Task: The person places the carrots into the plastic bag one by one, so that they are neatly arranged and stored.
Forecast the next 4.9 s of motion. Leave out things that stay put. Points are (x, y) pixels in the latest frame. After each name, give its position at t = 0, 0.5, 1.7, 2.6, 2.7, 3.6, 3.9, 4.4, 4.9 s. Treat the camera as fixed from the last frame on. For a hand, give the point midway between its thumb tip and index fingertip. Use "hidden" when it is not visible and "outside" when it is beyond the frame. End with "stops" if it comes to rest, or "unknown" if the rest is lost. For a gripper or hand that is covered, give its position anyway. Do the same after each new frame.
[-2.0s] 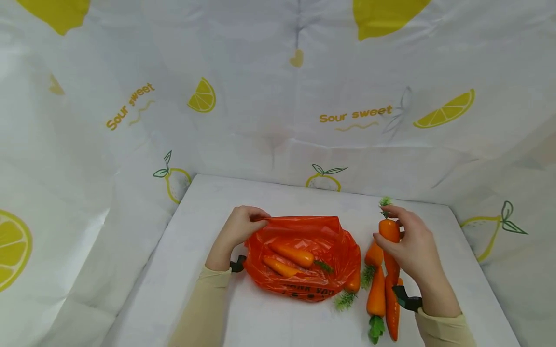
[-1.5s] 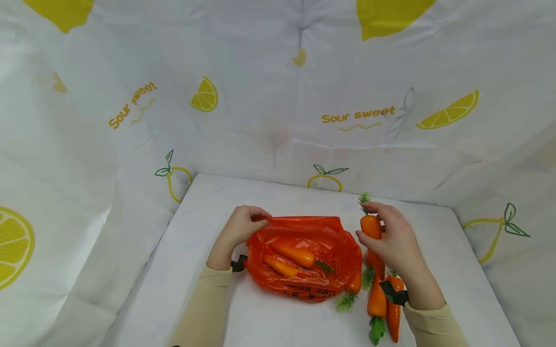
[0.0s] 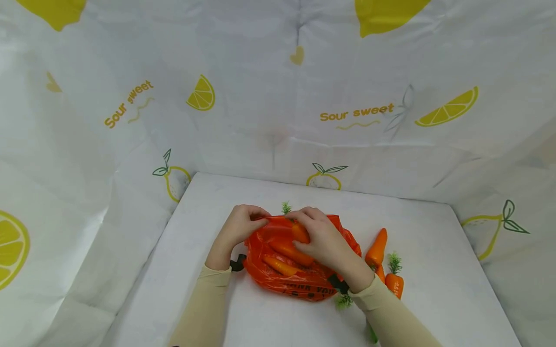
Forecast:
orange carrot with feathery top: (301, 236) (289, 246) (286, 256) (285, 259) (285, 260) (295, 263) stops
right hand: (296, 231) (286, 243) (280, 255) (281, 256) (281, 255) (307, 243) (330, 239) (359, 238) (379, 247)

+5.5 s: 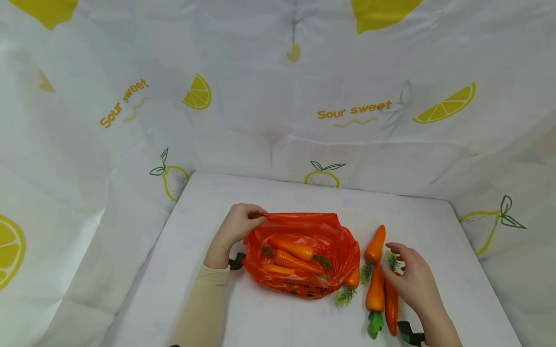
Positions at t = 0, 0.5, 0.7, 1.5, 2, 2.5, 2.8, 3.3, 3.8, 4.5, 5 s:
orange carrot with feathery top: (391, 302) (391, 302) (391, 301) (393, 303) (398, 302) (407, 290) (410, 279) (398, 263) (377, 249) (340, 224) (303, 226)
right hand: (390, 258) (393, 265) (395, 267) (395, 275) (400, 273) (409, 259) (411, 249) (398, 234) (376, 220) (334, 212) (298, 219)

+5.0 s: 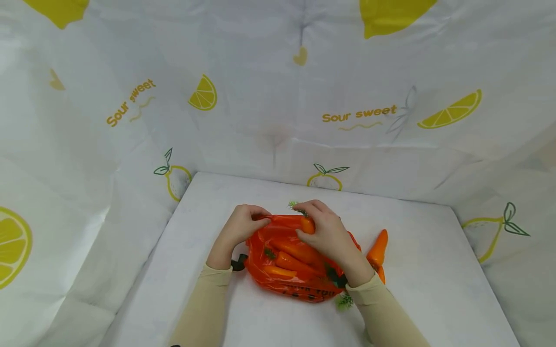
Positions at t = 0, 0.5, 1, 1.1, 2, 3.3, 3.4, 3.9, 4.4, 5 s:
orange carrot with feathery top: (309, 228) (290, 238) (285, 245) (284, 247) (282, 252) (298, 255) stops
right hand: (301, 221) (285, 236) (281, 244) (281, 246) (279, 255) (282, 249) (284, 246) (302, 237) (314, 232) (328, 232)

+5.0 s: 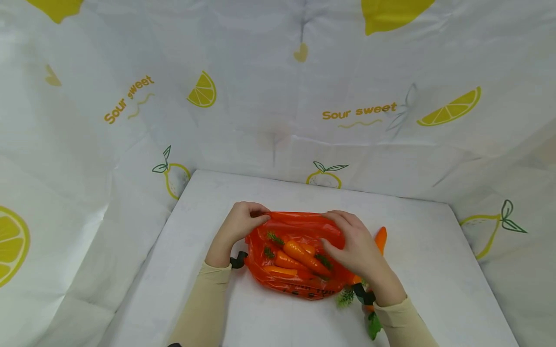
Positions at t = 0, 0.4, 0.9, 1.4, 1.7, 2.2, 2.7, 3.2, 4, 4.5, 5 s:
orange carrot with broad leaves: (369, 307) (369, 307) (369, 307) (369, 307) (369, 307) (369, 307) (369, 307) (376, 286) (373, 286) (372, 287) (381, 287)
right hand: (328, 230) (338, 229) (351, 231) (368, 235) (378, 244) (383, 256) (380, 268) (376, 277) (372, 282) (375, 284) (383, 284)

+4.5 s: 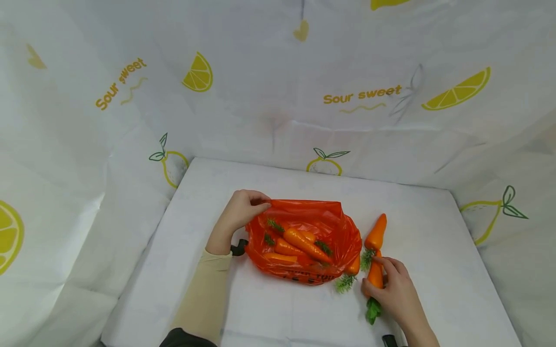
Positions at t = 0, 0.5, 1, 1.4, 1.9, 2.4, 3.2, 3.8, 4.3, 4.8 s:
orange carrot with broad leaves: (375, 277) (382, 276) (393, 274) (402, 270) (407, 267) (412, 260) (415, 252) (413, 245) (403, 235) (382, 223)
right hand: (375, 271) (382, 272) (393, 269) (403, 265) (409, 262) (413, 255) (416, 249) (414, 242) (404, 233) (382, 223)

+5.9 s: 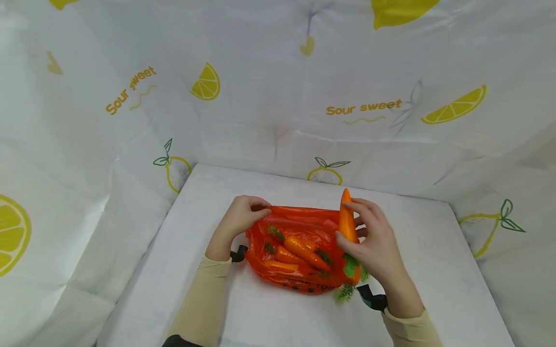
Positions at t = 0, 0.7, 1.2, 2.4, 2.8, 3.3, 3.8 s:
orange carrot with broad leaves: (347, 220) (332, 222) (321, 226) (305, 237) (303, 238) (301, 241) (301, 243)
right hand: (347, 220) (331, 224) (320, 228) (302, 239) (301, 241) stops

